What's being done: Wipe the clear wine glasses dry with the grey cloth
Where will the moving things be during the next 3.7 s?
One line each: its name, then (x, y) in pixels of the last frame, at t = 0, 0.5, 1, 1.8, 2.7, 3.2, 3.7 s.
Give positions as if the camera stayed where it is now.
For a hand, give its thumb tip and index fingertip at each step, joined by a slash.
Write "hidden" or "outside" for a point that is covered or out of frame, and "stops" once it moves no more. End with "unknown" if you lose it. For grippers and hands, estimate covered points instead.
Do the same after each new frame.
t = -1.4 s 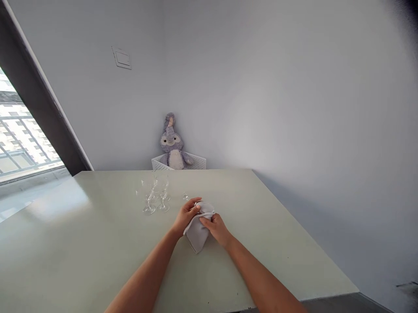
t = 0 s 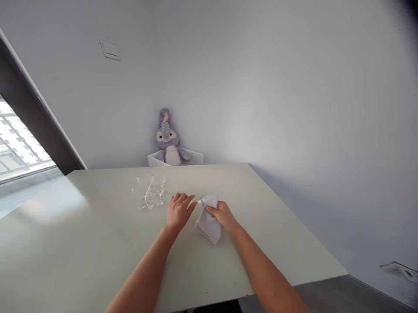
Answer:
grey cloth: (209, 221) (223, 200) (206, 199) (202, 218) (201, 247) stops
clear wine glass: (202, 202) (201, 198) (206, 201) hidden (214, 199) (231, 183) (232, 179)
left hand: (197, 206)/(196, 197) (194, 207)/(192, 212) (198, 214)/(199, 218) unknown
right hand: (206, 208)/(206, 212) (224, 195)/(223, 195) (203, 209)/(204, 202) (206, 204)/(200, 207) (204, 205)/(202, 204) (228, 184)/(228, 184) unknown

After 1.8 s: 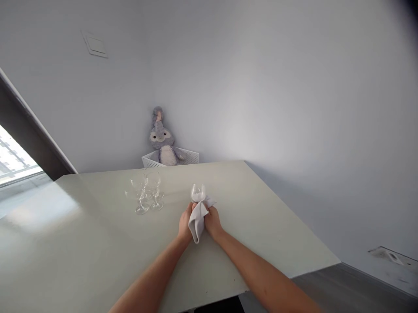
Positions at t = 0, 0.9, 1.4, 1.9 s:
grey cloth: (199, 218) (198, 247) stops
clear wine glass: hidden (209, 199) (227, 181) (228, 177)
right hand: (203, 204)/(197, 207) (201, 204)/(199, 203) (224, 182)/(224, 182) unknown

